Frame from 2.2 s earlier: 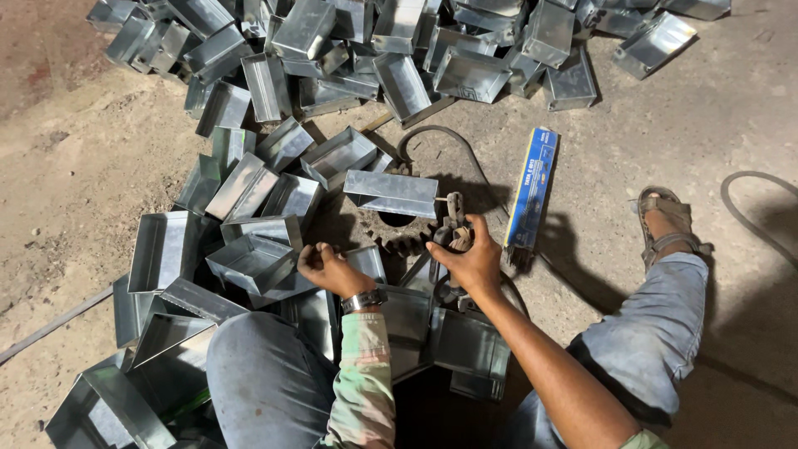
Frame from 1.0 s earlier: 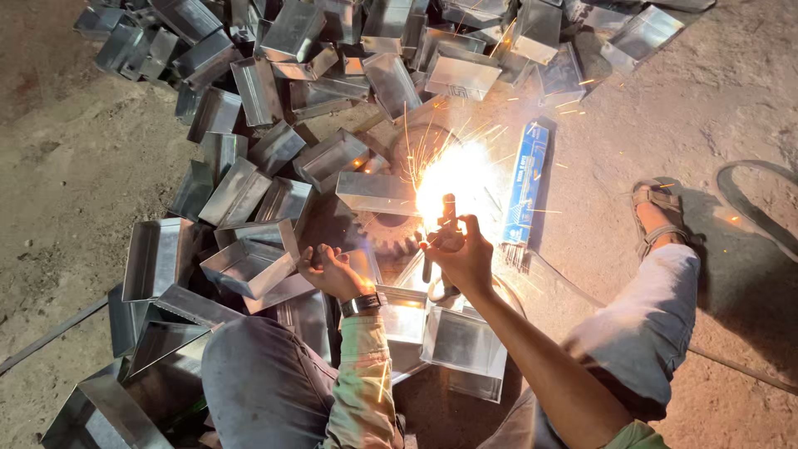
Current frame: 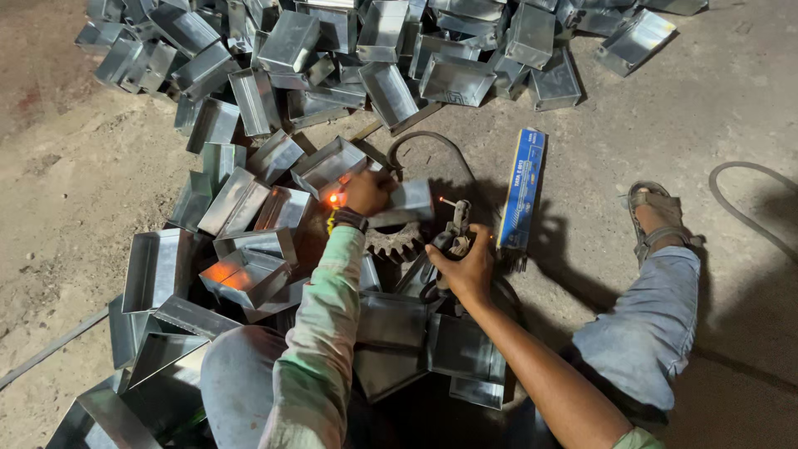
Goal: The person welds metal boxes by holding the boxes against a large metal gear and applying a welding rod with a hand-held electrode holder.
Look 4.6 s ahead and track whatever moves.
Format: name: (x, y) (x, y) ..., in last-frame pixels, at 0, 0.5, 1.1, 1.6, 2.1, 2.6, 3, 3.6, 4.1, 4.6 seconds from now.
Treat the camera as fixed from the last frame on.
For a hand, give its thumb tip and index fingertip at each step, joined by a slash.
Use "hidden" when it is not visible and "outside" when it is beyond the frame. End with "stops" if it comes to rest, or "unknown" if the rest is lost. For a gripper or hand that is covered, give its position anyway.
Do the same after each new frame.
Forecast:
left hand: (390, 182)/(389, 177) (369, 176)/(367, 169) (325, 175)/(323, 172) (325, 176)/(321, 173) (359, 182)/(353, 180) (391, 221)/(386, 185) (377, 218)/(388, 185) (345, 203)/(344, 184) (327, 206)/(327, 189) (325, 208)/(327, 192)

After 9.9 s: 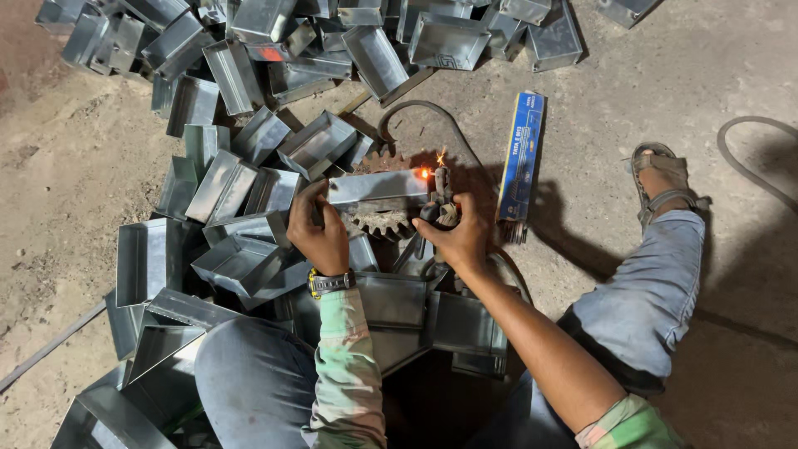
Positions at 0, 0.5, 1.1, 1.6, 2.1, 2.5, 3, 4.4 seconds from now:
left hand: (320, 201)/(321, 182) (318, 199)/(320, 181) (320, 203)/(322, 183) (321, 201)/(323, 181) (323, 203)/(324, 183) (320, 198)/(323, 181) (372, 191)/(359, 167) (376, 191)/(376, 191)
right hand: (417, 220)/(451, 202) (419, 221)/(445, 203) (418, 219)/(451, 201) (416, 220)/(449, 204) (418, 221)/(450, 205) (418, 224)/(450, 205) (427, 212)/(462, 199) (429, 231)/(460, 207)

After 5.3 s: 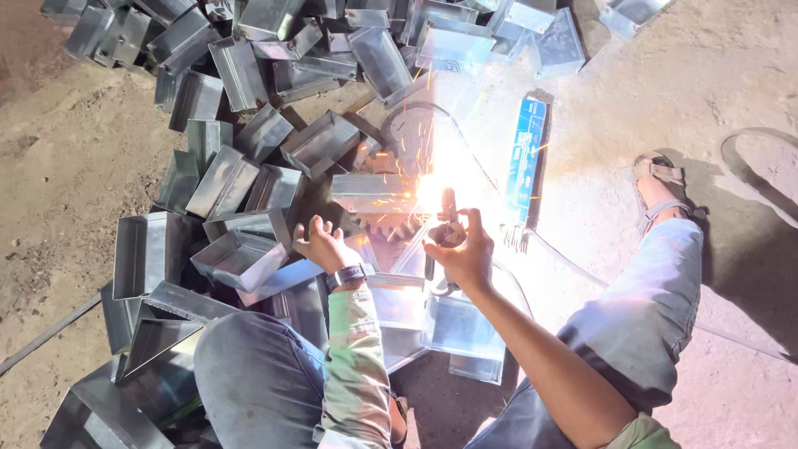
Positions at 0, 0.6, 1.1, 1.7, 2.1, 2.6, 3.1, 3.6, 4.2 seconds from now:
electrode holder with welding rod: (448, 224) (446, 224) (459, 216) (446, 222) (441, 224) (441, 224) (457, 217) (556, 204) (601, 209)
galvanized metal box: (378, 195) (378, 195) (374, 182) (384, 201) (385, 201) (385, 201) (385, 201) (392, 183) (437, 239)
left hand: (316, 219)/(298, 222) (322, 216)/(309, 220) (368, 169)/(356, 163) (385, 182)/(380, 172) (330, 173)/(326, 170) (326, 172)/(322, 172) (346, 173)/(338, 167) (366, 197)/(380, 164) (413, 248)/(417, 234)
right hand: (426, 240)/(455, 216) (422, 239)/(450, 216) (438, 223)/(470, 209) (422, 238)/(460, 217) (417, 241)/(455, 217) (417, 241)/(454, 219) (441, 211)/(475, 199) (602, 173)/(569, 186) (657, 183)/(613, 189)

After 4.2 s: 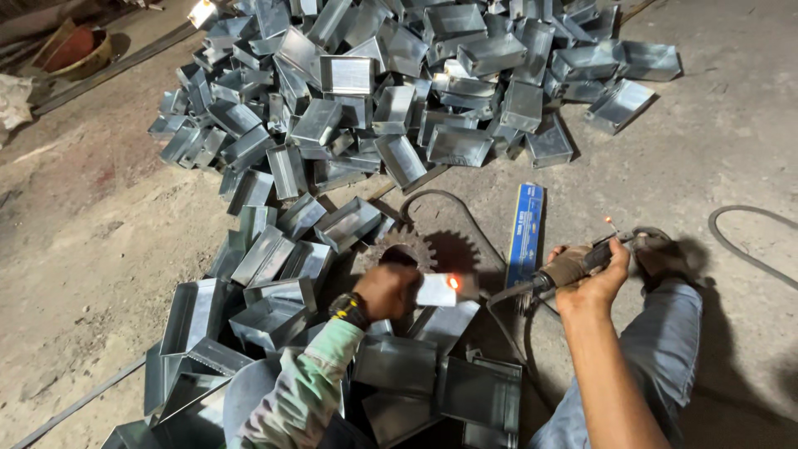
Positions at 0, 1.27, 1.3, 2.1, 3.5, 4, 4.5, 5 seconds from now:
electrode holder with welding rod: (576, 263) (512, 262) (509, 262) (467, 264) (470, 261) (446, 271) (441, 281) (442, 281)
galvanized metal box: (395, 364) (387, 352) (387, 352) (379, 314) (369, 313) stops
galvanized metal box: (399, 415) (399, 415) (399, 415) (399, 415) (380, 287) (395, 254) (385, 253) (385, 253)
left hand: (410, 298)/(412, 285) (404, 327)/(394, 337) (404, 327)/(395, 338) (422, 325)/(407, 324) (373, 312)/(394, 267) (389, 254)/(392, 228) (308, 278)/(304, 278) (311, 279)/(305, 279)
right hand: (621, 239)/(585, 245) (511, 242)/(515, 244) (504, 244)/(510, 244) (455, 262)/(470, 255) (456, 264)/(473, 254) (426, 290)/(457, 263) (423, 302)/(454, 271) (426, 301)/(452, 273)

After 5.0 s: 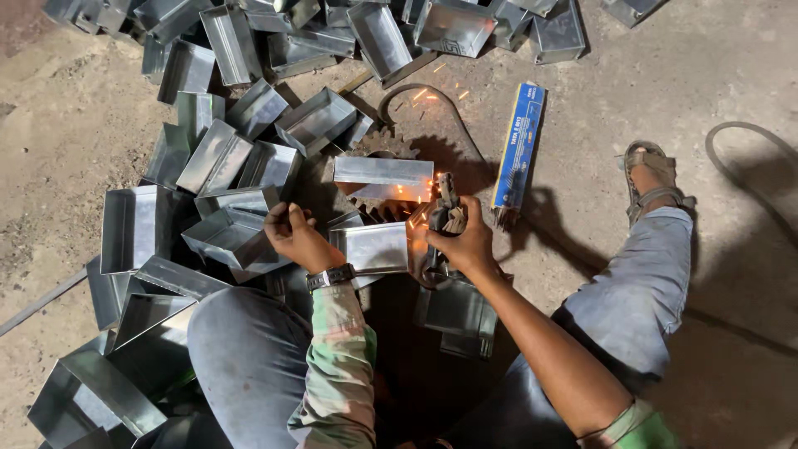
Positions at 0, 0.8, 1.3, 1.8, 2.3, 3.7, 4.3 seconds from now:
electrode holder with welding rod: (446, 211) (446, 211) (460, 193) (449, 194) (439, 198) (446, 190) (455, 192)
left hand: (291, 206)/(284, 206) (303, 204)/(293, 204) (360, 160)/(346, 159) (396, 165)/(398, 156) (296, 164)/(292, 156) (354, 161)/(338, 148) (375, 211)/(374, 196)
right hand: (427, 233)/(458, 202) (432, 231)/(458, 201) (439, 205)/(472, 186) (425, 216)/(462, 192) (416, 221)/(450, 189) (430, 204)/(457, 183) (441, 204)/(464, 182)

